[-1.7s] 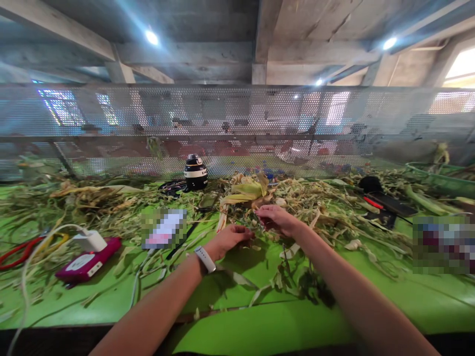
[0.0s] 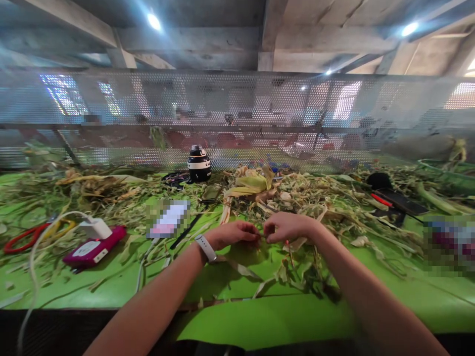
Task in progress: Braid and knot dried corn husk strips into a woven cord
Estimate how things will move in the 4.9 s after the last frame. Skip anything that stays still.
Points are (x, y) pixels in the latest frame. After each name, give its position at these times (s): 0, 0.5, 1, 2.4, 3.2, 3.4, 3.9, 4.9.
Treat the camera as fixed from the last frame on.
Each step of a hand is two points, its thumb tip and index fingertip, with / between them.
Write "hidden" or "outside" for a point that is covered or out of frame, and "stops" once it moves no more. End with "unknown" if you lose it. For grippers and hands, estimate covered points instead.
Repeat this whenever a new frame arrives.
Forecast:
braided corn husk cord: (261, 236) (253, 241) (255, 233) (251, 227) (255, 224) (255, 223) (255, 221) (254, 208)
left hand: (262, 240)/(259, 240) (256, 240)/(257, 237) (260, 240)/(256, 236) (248, 237)/(253, 235) (253, 226)/(258, 226) (253, 225)/(257, 225) (252, 224)/(254, 222) (243, 206)/(244, 203)
right hand: (270, 240)/(268, 240) (281, 206)/(279, 209) (264, 237)/(263, 240) (262, 234)/(254, 232) (256, 233)/(253, 230) (256, 230)/(254, 229) (261, 226)/(258, 227) (263, 204)/(266, 205)

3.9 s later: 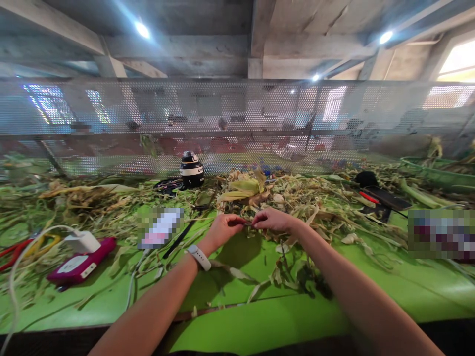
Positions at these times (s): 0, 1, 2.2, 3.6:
braided corn husk cord: (249, 224) (246, 211) (246, 211) (247, 220)
left hand: (246, 227)/(248, 225) (236, 210)/(236, 207) (239, 214)/(236, 216) (249, 223)/(245, 227)
right hand: (255, 229)/(252, 230) (255, 207)/(258, 208) (254, 210)/(258, 212) (240, 211)/(249, 219)

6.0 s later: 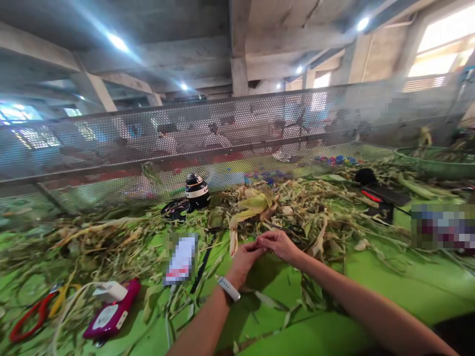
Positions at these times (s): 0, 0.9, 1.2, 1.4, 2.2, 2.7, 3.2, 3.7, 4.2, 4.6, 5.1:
braided corn husk cord: (257, 243) (254, 233) (253, 226) (250, 230) (268, 242) (259, 237) (225, 225) (229, 225) (232, 223) stops
black-handled scissors: hidden hidden hidden hidden hidden hidden (290, 227) (288, 232) (286, 221) (262, 238) (264, 233)
left hand: (269, 248)/(268, 247) (236, 231)/(239, 230) (238, 228)/(237, 227) (243, 229)/(240, 232) (269, 243)/(265, 257) (261, 239)/(251, 229) (227, 223)/(220, 221) (227, 226)/(223, 221) (232, 223)/(226, 223) (236, 224)/(231, 224) (237, 224)/(231, 224)
right hand: (258, 240)/(256, 245) (269, 231)/(274, 236) (271, 226)/(273, 233) (274, 223)/(276, 230) (274, 229)/(282, 234) (279, 229)/(283, 241) (293, 227)/(292, 227) (298, 238)/(297, 235) (289, 226)/(289, 222) (266, 248)/(272, 243) (266, 243)/(273, 241)

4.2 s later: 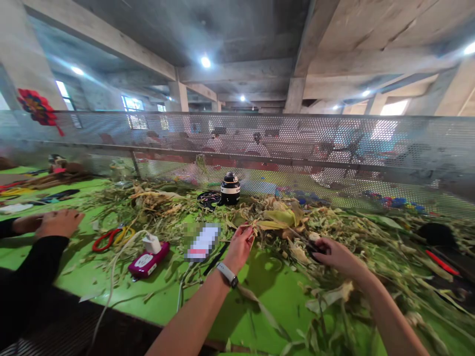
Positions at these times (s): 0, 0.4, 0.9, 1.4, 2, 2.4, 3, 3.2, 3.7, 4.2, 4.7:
black-handled scissors: (309, 248) (278, 255) (281, 251) (281, 250) (279, 250) (280, 250) (286, 261) (286, 261) (285, 262) (283, 260) (288, 261)
right hand: (311, 254)/(313, 251) (280, 267)/(288, 264) (282, 262)/(289, 262) (281, 260)/(287, 258) (280, 261)/(285, 258) (285, 260)/(288, 261) (284, 264)/(292, 272) (282, 265)/(290, 272) (280, 267)/(290, 271) (282, 268)/(292, 270) (285, 265)/(293, 271)

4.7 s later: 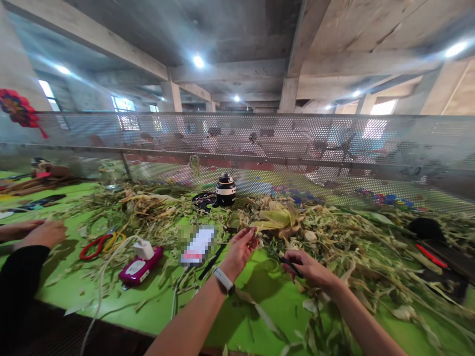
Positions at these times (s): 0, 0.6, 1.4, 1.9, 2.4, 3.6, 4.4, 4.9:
right hand: (282, 265)/(290, 271) (281, 268)/(288, 273) (276, 262)/(285, 270) (273, 255)/(278, 266) (274, 252)/(284, 264) (279, 258)/(289, 266) (280, 259)/(290, 264) (275, 257)/(284, 266)

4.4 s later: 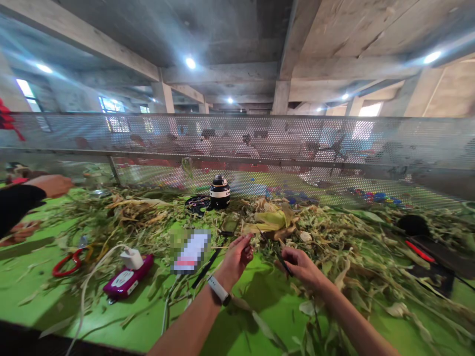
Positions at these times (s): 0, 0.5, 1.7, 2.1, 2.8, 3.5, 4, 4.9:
black-handled scissors: (283, 262) (280, 261) (282, 264) (279, 273) (275, 271) stops
left hand: (253, 236)/(250, 237) (250, 236)/(245, 235) (252, 234)/(246, 236) (244, 232)/(243, 233) (246, 237)/(247, 237) stops
right hand: (276, 262)/(286, 266) (271, 260)/(280, 269) (276, 266)/(285, 274) (273, 280)/(286, 282) (270, 278)/(283, 278) (268, 281)/(282, 278) (271, 277)/(285, 275) (268, 277)/(281, 278)

